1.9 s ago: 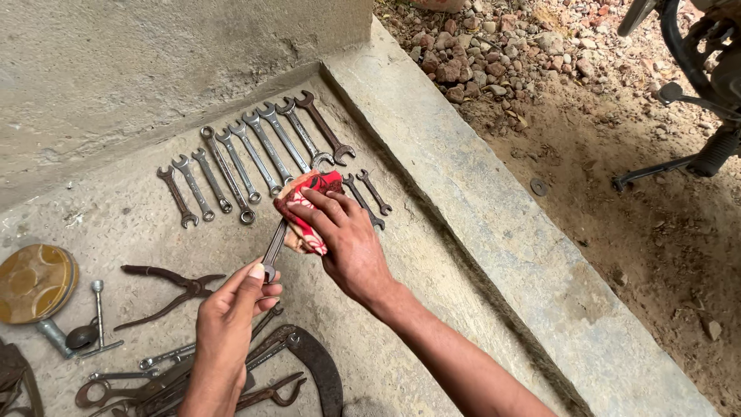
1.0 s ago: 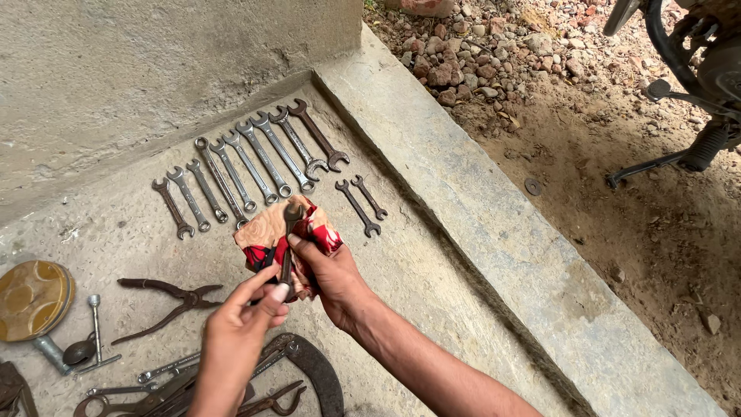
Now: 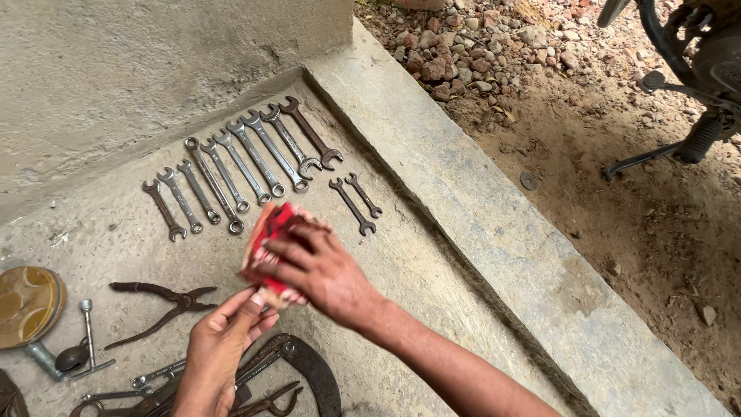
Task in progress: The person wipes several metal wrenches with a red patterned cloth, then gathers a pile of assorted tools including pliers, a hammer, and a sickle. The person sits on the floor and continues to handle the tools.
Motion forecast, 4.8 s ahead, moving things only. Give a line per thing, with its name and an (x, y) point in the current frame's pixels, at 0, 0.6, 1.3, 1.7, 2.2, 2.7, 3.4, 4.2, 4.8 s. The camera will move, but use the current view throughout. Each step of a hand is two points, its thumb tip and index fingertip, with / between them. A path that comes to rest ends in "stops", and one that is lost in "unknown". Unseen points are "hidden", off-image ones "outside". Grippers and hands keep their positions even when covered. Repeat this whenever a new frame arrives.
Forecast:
red patterned cloth: (273, 249) (283, 228) (262, 244) (261, 249) (274, 231) (280, 227) (264, 237) (256, 258) (284, 228)
dark open-ended wrench: (273, 265) (269, 277) (243, 289) (248, 285) (254, 280) (259, 277) hidden hidden (271, 281)
left hand: (254, 299)/(261, 289) (260, 302)/(265, 291) (239, 310)/(242, 298) (238, 306)/(242, 292) (246, 306)/(251, 292) (249, 301)/(254, 289) (251, 285)/(260, 274) (247, 294)/(260, 286) (262, 292)/(267, 282)
right hand: (285, 284)/(254, 259) (291, 265)/(266, 236) (269, 289)/(238, 263) (273, 297)/(236, 274) (276, 278)/(246, 251) (283, 265)/(248, 243) (279, 281)/(235, 259) (271, 300)/(235, 278) (288, 261)/(254, 243)

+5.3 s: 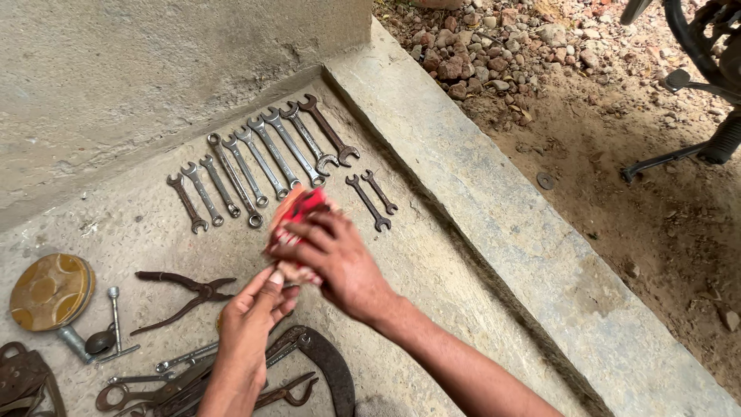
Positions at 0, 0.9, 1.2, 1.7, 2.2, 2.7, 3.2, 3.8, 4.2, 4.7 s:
red patterned cloth: (295, 226) (328, 237) (344, 236) (361, 234) (368, 247) (359, 265) (375, 276) (375, 279) (374, 276) (317, 221)
dark open-ended wrench: (287, 256) (289, 222) (314, 211) (329, 216) (337, 216) (341, 216) (345, 205) (356, 211) (355, 207) (344, 208)
left hand: (276, 282)/(280, 269) (287, 260)/(288, 249) (318, 232)/(315, 228) (335, 234)/(332, 228) (336, 232)/(334, 217) (341, 231)/(337, 213) (350, 225)/(350, 208) (361, 228)/(356, 217) (358, 224)/(356, 212) (266, 201)/(278, 183)
right hand: (303, 262)/(274, 242) (335, 227)/(326, 224) (351, 224)/(344, 222) (373, 208)/(366, 222) (374, 231)/(373, 217) (369, 265)/(363, 237) (359, 248)/(361, 223) (366, 252)/(375, 234) (366, 250)/(371, 232) (310, 222)/(308, 170)

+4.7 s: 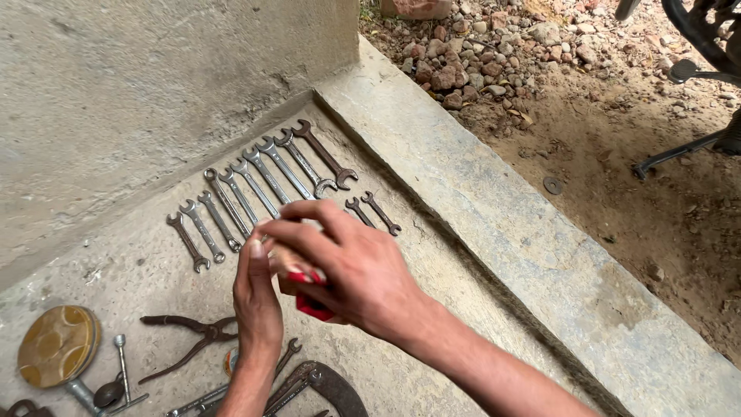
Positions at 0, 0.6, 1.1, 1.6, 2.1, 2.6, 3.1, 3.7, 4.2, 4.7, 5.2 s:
red patterned cloth: (301, 280) (266, 315) (247, 335) (261, 344) (258, 356) (267, 351) (267, 353) (263, 383) (279, 337) (289, 329) (297, 311)
grey flat metal blade: hidden hidden hidden hidden (206, 389) (198, 396) (197, 403) (179, 375) (160, 405) outside outside
left hand: (254, 256)/(267, 232) (229, 310)/(233, 294) (214, 408)/(199, 377) (191, 407)/(174, 387) outside outside outside/(177, 403) (175, 398)/(172, 380) (212, 403)/(212, 395) outside/(218, 416) (222, 397)/(223, 388)
right hand: (295, 281)/(286, 231) (273, 329)/(260, 301) (251, 349)/(246, 322) (264, 357)/(261, 336) (270, 372)/(243, 351) (281, 364)/(262, 343) (270, 378)/(261, 345) (271, 405)/(250, 378) (279, 356)/(275, 337) (286, 347)/(285, 333) (298, 330)/(294, 329)

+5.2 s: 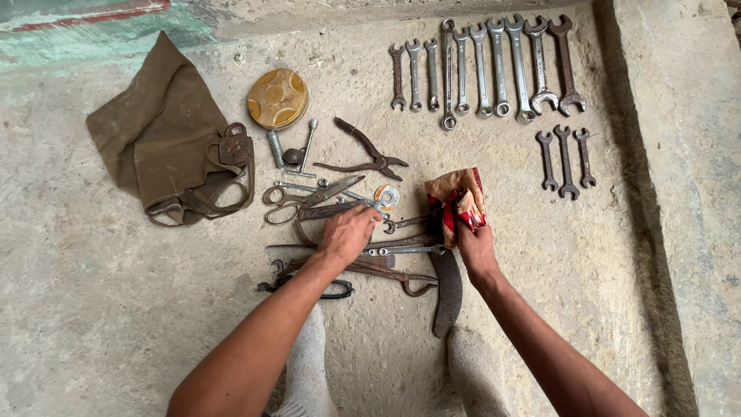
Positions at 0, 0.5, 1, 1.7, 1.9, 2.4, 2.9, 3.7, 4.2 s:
red patterned cloth: (456, 202) (442, 216) (431, 201) (438, 187) stops
bunch of small steel wrenches: hidden hidden (354, 214) (314, 203) (316, 197) (309, 192) (308, 221) (308, 225) (312, 212)
dark curved sickle: (446, 269) (446, 269) (446, 269) (446, 269) (446, 269) (446, 269) (414, 271) (414, 269) (382, 241)
left hand: (375, 223)/(377, 217) (398, 229)/(390, 214) (346, 221)/(350, 215) (316, 206)/(321, 199) (319, 199)/(327, 196) (313, 189)/(324, 193) (313, 225)/(323, 223) (312, 224)/(324, 225) (317, 208)/(331, 210)
right hand: (460, 217)/(452, 214) (442, 220)/(467, 201) (443, 205)/(452, 165) (375, 211)/(385, 198) (368, 212)/(373, 211) (350, 196)/(352, 197) (383, 245)/(380, 230) (386, 240)/(383, 229) (367, 200)/(369, 198)

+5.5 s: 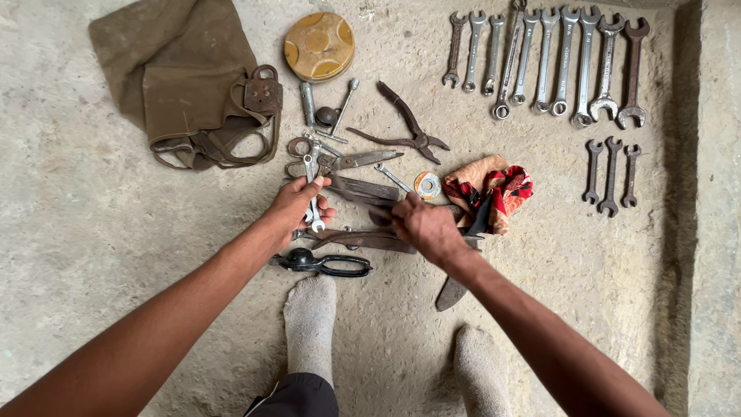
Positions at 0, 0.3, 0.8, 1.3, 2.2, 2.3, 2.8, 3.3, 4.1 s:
bunch of small steel wrenches: (313, 195) (313, 195) (315, 198) (315, 195) (301, 184) (309, 186) (327, 183) (351, 184) (342, 190)
long rusty pincers: (376, 237) (403, 296) stops
rusty flat file: (365, 242) (365, 242) (361, 239) (363, 225) (382, 222) stops
left hand: (319, 180)/(329, 185) (319, 182)/(329, 186) (318, 186)/(329, 186) (317, 189)/(328, 189) (302, 177)/(313, 174) (310, 184)/(321, 182) (331, 167)/(342, 173) (361, 177)/(365, 170) (352, 172)/(356, 180)
right hand: (399, 220)/(405, 215) (423, 200)/(421, 196) (393, 247)/(389, 239) (401, 236)/(400, 223) (359, 244)/(354, 230) (374, 237)/(370, 225) (417, 174)/(414, 174) (381, 194)/(376, 197) (410, 203)/(411, 174)

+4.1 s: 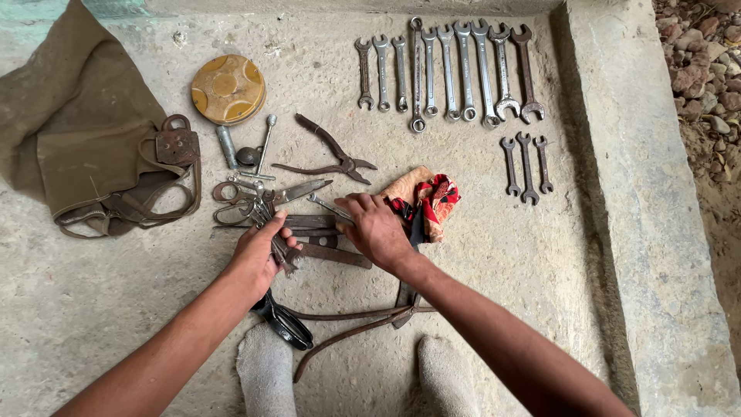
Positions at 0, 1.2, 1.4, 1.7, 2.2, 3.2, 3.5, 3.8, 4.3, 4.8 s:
bunch of small steel wrenches: (273, 232) (256, 228) (248, 221) (277, 238) (289, 240) (273, 210) (263, 212) (246, 206) (231, 226) (234, 226)
slim silver wrench: (329, 207) (337, 236) (341, 233) (338, 232) (335, 216) hidden hidden hidden hidden hidden
rusty pliers: (336, 158) (336, 158) (336, 158) (336, 158) (336, 158) (336, 158) (336, 158) (312, 145) (324, 176) (342, 202)
left hand: (280, 212)/(287, 217) (259, 217)/(273, 215) (251, 208)/(263, 205) (279, 221)/(291, 221) (294, 227)/(305, 228) (280, 206)/(282, 202) (270, 204)/(269, 200) (254, 192)/(254, 203) (231, 204)/(241, 207) (232, 208)/(244, 212)
right hand: (343, 231)/(340, 202) (350, 257)/(340, 257) (350, 242)/(356, 234) (347, 245)/(355, 234) (354, 233)/(359, 229) (299, 250)/(283, 245) (337, 183)/(327, 185) (311, 181)/(292, 174) (291, 215)/(287, 189) (271, 211)/(288, 192)

